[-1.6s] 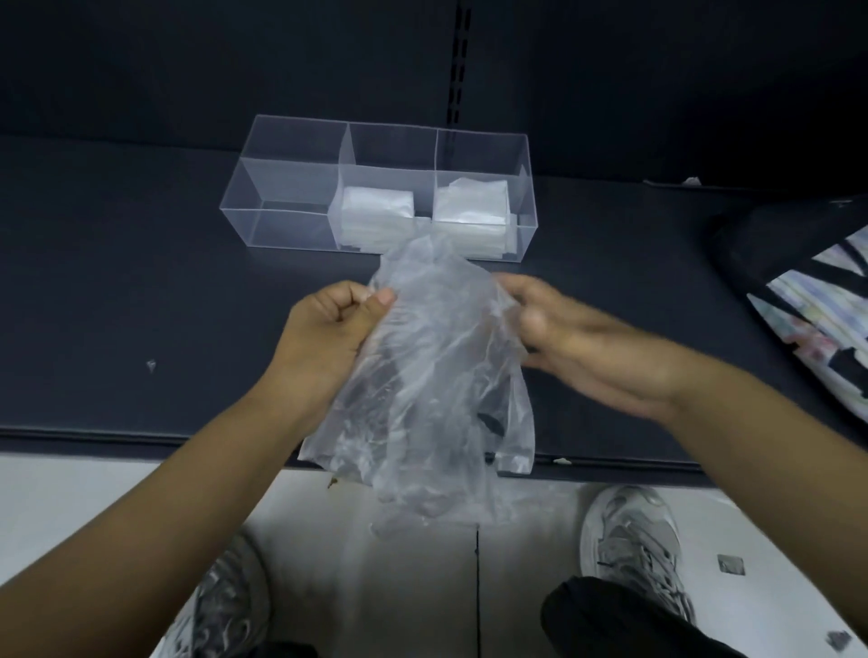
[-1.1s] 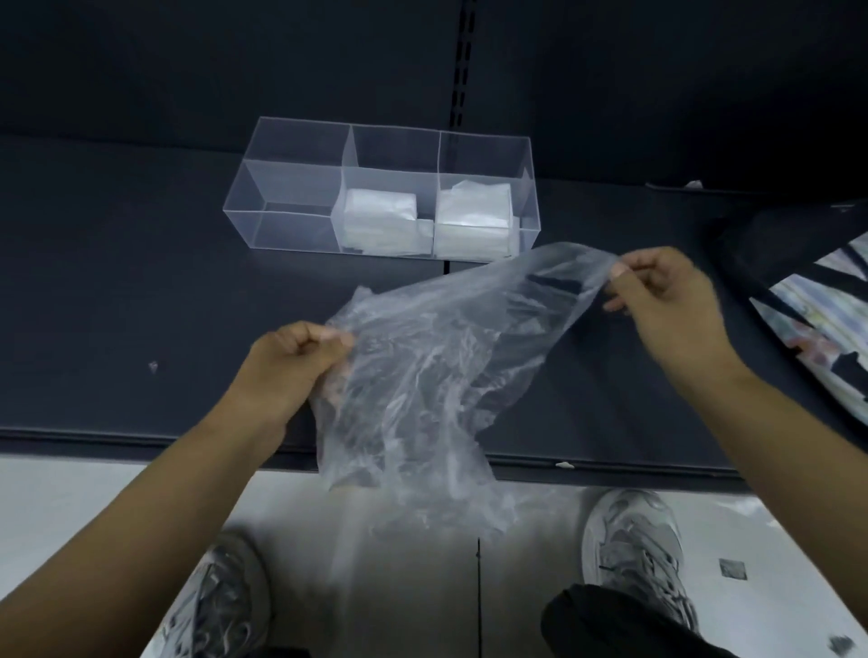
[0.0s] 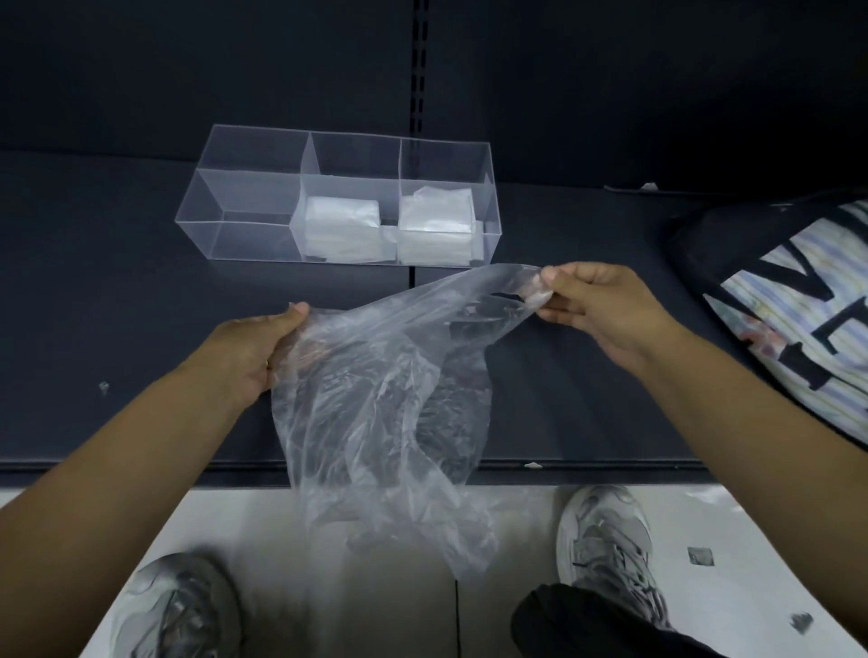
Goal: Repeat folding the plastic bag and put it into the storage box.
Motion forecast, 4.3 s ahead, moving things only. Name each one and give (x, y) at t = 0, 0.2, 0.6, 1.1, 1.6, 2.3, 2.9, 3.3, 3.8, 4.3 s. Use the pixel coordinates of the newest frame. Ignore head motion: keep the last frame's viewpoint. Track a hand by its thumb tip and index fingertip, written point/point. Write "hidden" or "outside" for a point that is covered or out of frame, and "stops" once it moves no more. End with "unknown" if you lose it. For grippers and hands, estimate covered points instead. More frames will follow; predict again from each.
clear plastic bag: (391, 400) (382, 387) (386, 385) (389, 394) (390, 372) (421, 380) (417, 389) (393, 406) (385, 426) (418, 384)
left hand: (314, 306)/(313, 320) (287, 289)/(288, 306) (281, 265)/(293, 289) (319, 461)/(345, 460) (254, 422)/(266, 424) (323, 459)/(315, 479) (340, 480)/(346, 501) (317, 476)/(323, 510) (297, 377)/(306, 368) (356, 374)/(319, 305)
right hand: (540, 274)/(533, 284) (564, 245)/(554, 279) (587, 267)/(595, 252) (453, 490)/(458, 498) (570, 386)/(604, 420) (590, 408)/(588, 386) (617, 395)/(621, 371) (325, 322)/(307, 289) (345, 340)/(347, 290) (561, 328)/(595, 290)

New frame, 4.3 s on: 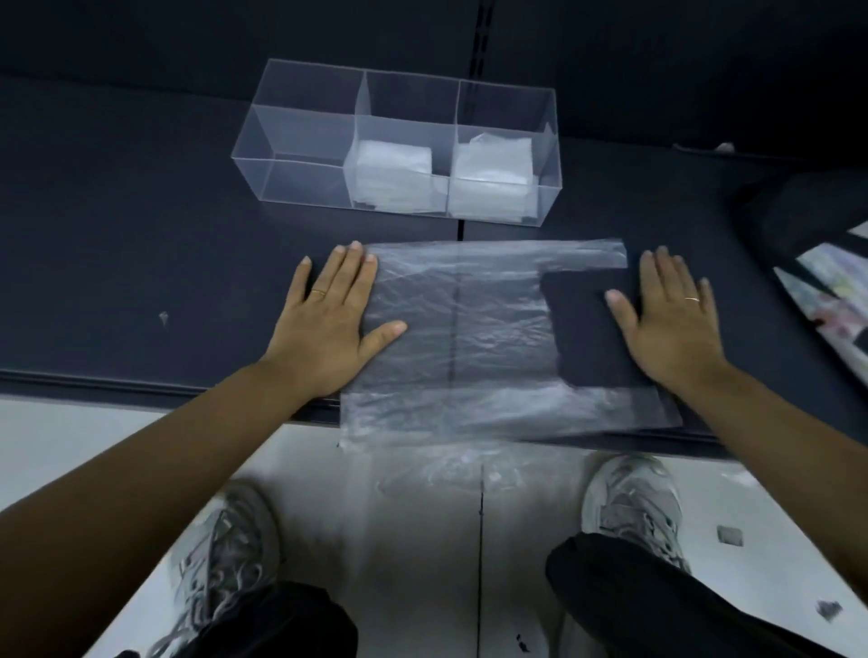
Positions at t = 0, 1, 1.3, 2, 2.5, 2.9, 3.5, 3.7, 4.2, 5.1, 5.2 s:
clear plastic bag: (461, 339) (436, 342) (415, 341) (404, 327) (401, 329) (408, 326) (439, 315) (382, 325) (409, 322) (414, 311) (415, 309)
left hand: (402, 323)/(367, 253) (378, 438)/(408, 407) (341, 413)/(370, 390) (281, 292)/(269, 304) (275, 298)/(279, 255) (349, 347)/(374, 305) (359, 352)/(349, 289) (360, 364)/(324, 288) (389, 386)/(377, 322) (376, 346)/(386, 338) (340, 325)/(345, 329)
right hand: (614, 294)/(653, 257) (458, 479)/(464, 355) (553, 414)/(554, 412) (560, 282)/(570, 291) (565, 272)/(572, 288) (567, 272)/(573, 289) (333, 337)/(336, 282) (415, 318)/(421, 263) (494, 380)/(491, 353) (473, 330)/(469, 335) (480, 308)/(479, 317)

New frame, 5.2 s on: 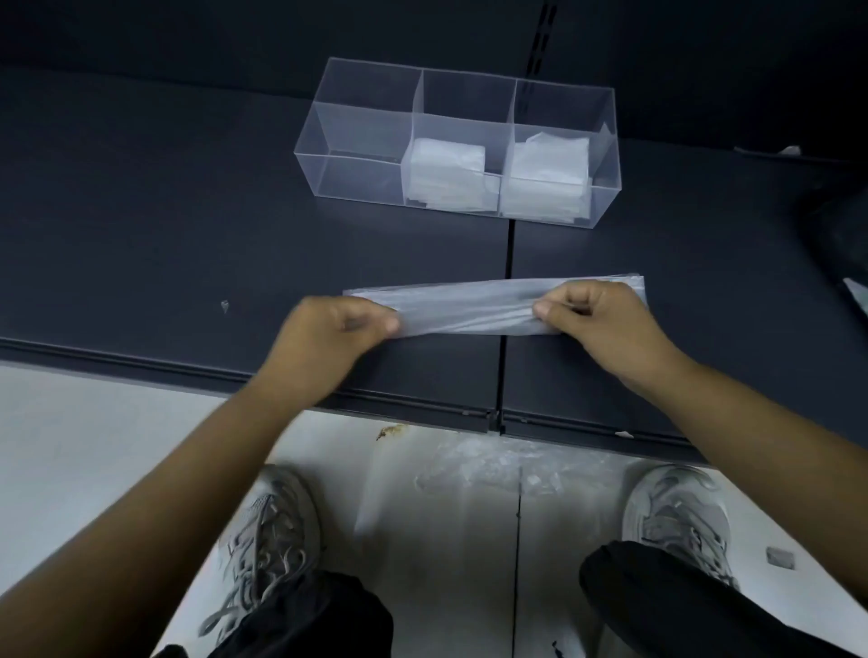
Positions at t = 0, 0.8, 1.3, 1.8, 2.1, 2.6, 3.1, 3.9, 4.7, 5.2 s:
clear plastic bag: (468, 307) (463, 304) (483, 303) (493, 314) (503, 349) (461, 308) (472, 342) (474, 319) (465, 313) (462, 334)
left hand: (394, 320)/(399, 324) (465, 361)/(432, 295) (461, 363)/(428, 298) (459, 349)/(430, 290) (631, 438)/(608, 338) (486, 301)/(515, 294) (424, 283)/(433, 266) (462, 304)/(477, 317) (478, 336)/(446, 269) (491, 347)/(442, 246)
right hand: (533, 308)/(532, 318) (474, 293)/(471, 247) (604, 286)/(604, 253) (618, 322)/(627, 307) (640, 399)/(623, 378) (512, 348)/(505, 342) (528, 363)/(536, 350) (490, 342)/(496, 334) (470, 321)/(486, 329) (478, 334)/(477, 306)

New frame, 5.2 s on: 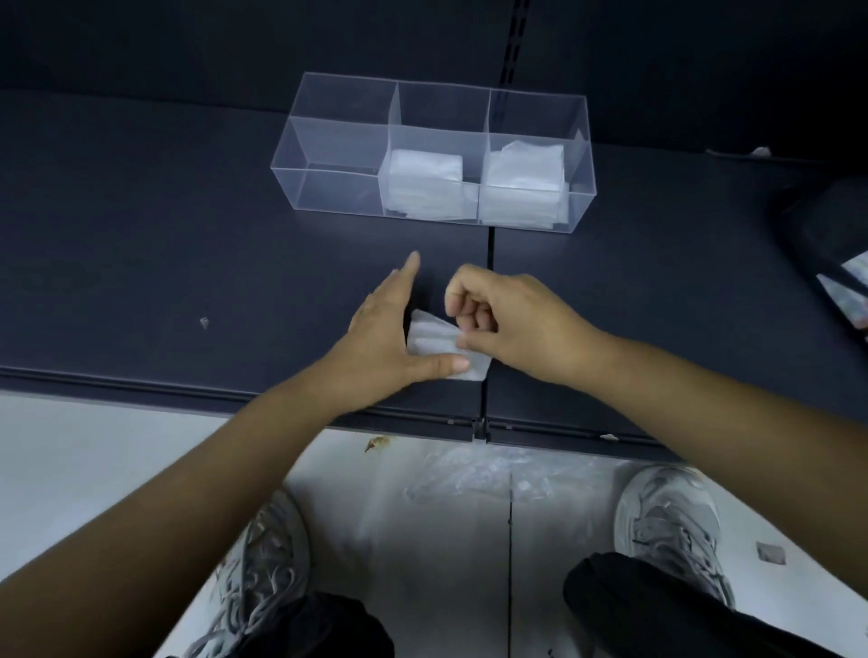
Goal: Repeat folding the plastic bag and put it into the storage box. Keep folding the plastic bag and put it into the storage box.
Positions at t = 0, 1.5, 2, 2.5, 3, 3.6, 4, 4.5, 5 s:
clear plastic bag: (443, 343) (424, 174) stops
clear plastic bag: (495, 473) (495, 473) (473, 530) (496, 325) (485, 299) (496, 338) (506, 340) (519, 355) (471, 402)
left hand: (472, 356)/(421, 256) (405, 388)/(405, 356) (415, 393)/(413, 352) (489, 362)/(498, 355) (308, 285)/(310, 296) (497, 383)/(506, 344) (465, 326)/(459, 332) (391, 289)/(393, 316) (540, 239)/(533, 246)
right hand: (460, 343)/(456, 315) (406, 264)/(409, 269) (521, 516)/(509, 493) (540, 321)/(511, 347) (639, 286)/(626, 320) (552, 376)/(547, 352) (594, 345)/(599, 360) (642, 267)/(613, 277) (519, 291)/(512, 294)

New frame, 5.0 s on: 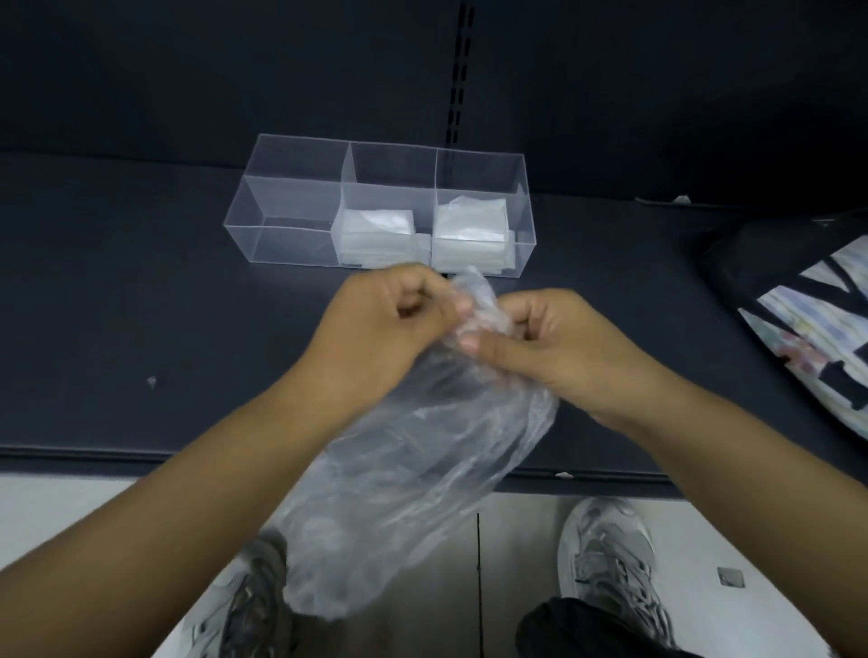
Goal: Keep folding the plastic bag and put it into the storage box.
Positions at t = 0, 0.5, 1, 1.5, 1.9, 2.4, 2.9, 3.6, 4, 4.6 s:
clear plastic bag: (420, 454) (378, 396) (384, 397) (416, 377) (402, 365) (391, 366) (386, 356) (414, 388) (393, 391) (407, 392)
left hand: (475, 297)/(470, 302) (270, 307)/(276, 330) (272, 311)/(279, 335) (302, 311)/(309, 331) (293, 305)/(302, 320) (368, 434)/(387, 437) (315, 421)/(323, 434) (308, 410)/(277, 432) (365, 386)/(337, 326) (375, 370)/(350, 307)
right hand: (458, 346)/(455, 346) (582, 310)/(573, 327) (517, 308)/(518, 306) (563, 260)/(541, 290) (581, 272)/(594, 263) (474, 453)/(487, 417) (566, 403)/(572, 384) (620, 396)/(625, 366) (404, 388)/(413, 330) (429, 336)/(441, 286)

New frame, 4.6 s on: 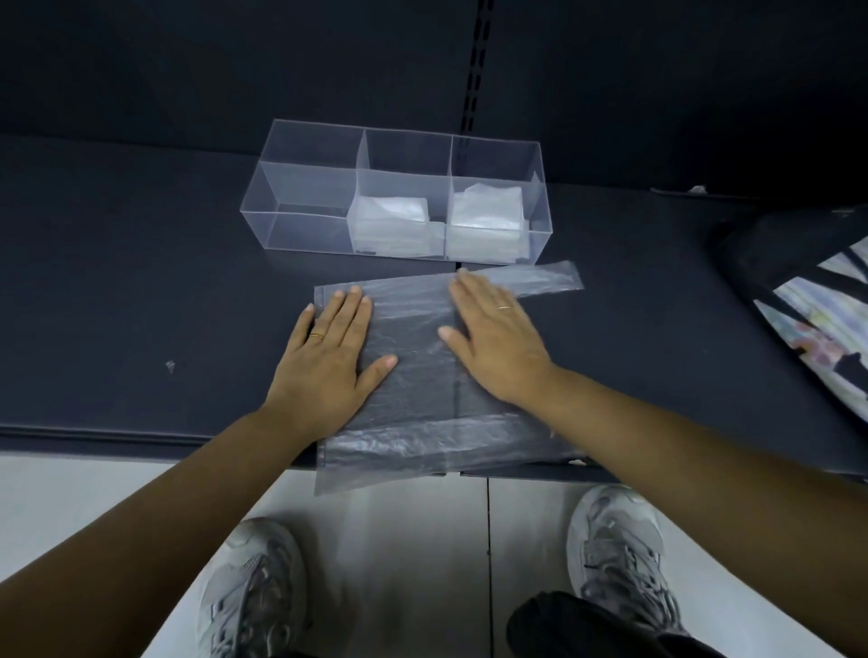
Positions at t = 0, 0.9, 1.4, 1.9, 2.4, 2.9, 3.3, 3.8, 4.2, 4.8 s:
clear plastic bag: (420, 380) (428, 380) (386, 377) (390, 358) (397, 352) (369, 359) (396, 355) (416, 355) (418, 362) (420, 351)
left hand: (391, 357)/(365, 294) (332, 473)/(367, 425) (305, 464)/(328, 449) (274, 336)/(272, 365) (299, 352)/(320, 327) (360, 405)/(332, 340) (348, 428)/(313, 323) (403, 412)/(395, 358) (400, 416)/(410, 385) (266, 349)/(278, 347)
right hand: (444, 324)/(456, 274) (560, 445)/(582, 372) (549, 447)/(543, 450) (541, 300)/(550, 315) (530, 283)/(548, 279) (375, 360)/(382, 300) (476, 364)/(475, 320) (496, 375)/(498, 381) (437, 431)/(422, 371) (472, 328)/(491, 345)

